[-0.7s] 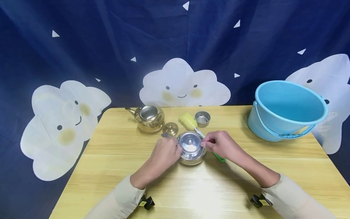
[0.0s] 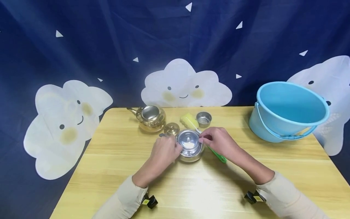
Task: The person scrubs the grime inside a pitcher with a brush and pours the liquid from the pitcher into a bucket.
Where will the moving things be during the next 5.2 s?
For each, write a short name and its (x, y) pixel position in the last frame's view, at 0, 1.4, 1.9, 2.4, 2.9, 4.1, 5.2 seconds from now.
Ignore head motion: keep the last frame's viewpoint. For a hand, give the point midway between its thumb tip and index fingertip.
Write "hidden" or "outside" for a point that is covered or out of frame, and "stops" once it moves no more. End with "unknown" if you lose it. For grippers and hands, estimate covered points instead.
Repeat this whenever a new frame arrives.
silver teapot lid: (188, 140) (186, 140) (186, 140) (187, 139) (194, 132) (216, 129) (221, 131)
right hand: (198, 140) (185, 140) (186, 139) (187, 136) (194, 132) (217, 128) (222, 129)

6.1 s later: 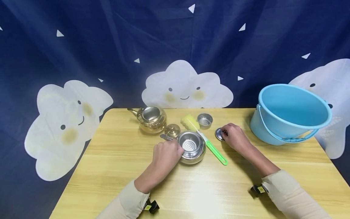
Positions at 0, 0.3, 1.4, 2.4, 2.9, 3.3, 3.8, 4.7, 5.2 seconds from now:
perforated metal tea strainer: (189, 143) (189, 143) (189, 143) (189, 143) (189, 142) (189, 143) (189, 141) (191, 136) (199, 130)
right hand: (222, 133) (222, 133) (206, 130) (193, 135) (192, 136) (192, 136) (194, 135) (195, 129) (203, 123)

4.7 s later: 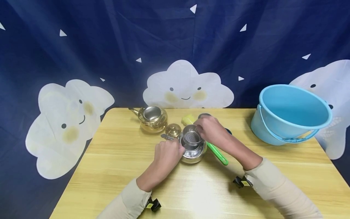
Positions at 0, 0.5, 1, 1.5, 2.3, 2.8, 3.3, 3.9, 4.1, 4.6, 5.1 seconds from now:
perforated metal tea strainer: (192, 136) (200, 129) (209, 128) (218, 133) (230, 143) (235, 146) stops
right hand: (196, 128) (204, 123) (214, 121) (222, 127) (233, 136) (237, 140) (237, 140) (235, 136) (231, 136) (217, 138) (207, 144)

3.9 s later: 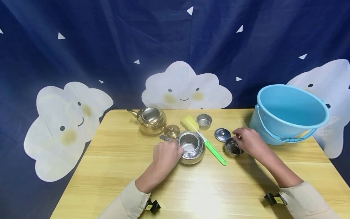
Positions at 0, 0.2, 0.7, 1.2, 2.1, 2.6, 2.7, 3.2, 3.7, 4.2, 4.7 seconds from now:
yellow sponge brush with green handle: (204, 139) (204, 139) (204, 139) (204, 139) (202, 139) (200, 136) (201, 135) (203, 130) (212, 134) (219, 136) (217, 132)
right hand: (233, 137) (229, 136) (215, 139) (206, 145) (206, 148) (206, 145) (206, 143) (211, 137) (222, 137) (231, 134) (229, 125)

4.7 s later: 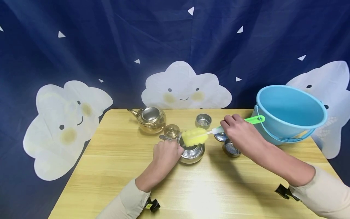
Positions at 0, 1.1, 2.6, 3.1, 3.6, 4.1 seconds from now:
yellow sponge brush with green handle: (220, 130) (193, 133) (188, 132) (195, 132) (198, 136) (200, 136)
right hand: (228, 125) (197, 130) (192, 130) (196, 133) (196, 138) (197, 142)

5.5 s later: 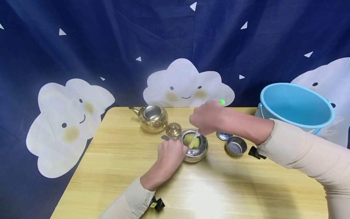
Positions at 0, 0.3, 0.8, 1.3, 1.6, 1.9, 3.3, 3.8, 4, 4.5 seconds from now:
yellow sponge brush with green handle: (201, 128) (203, 129) (206, 124) (210, 122) (214, 122) (219, 122) (225, 127) (228, 129) (227, 130) (230, 132)
right hand: (203, 128) (204, 128) (207, 126) (211, 125) (215, 125) (220, 125) (228, 129) (230, 131) (230, 133) (232, 134)

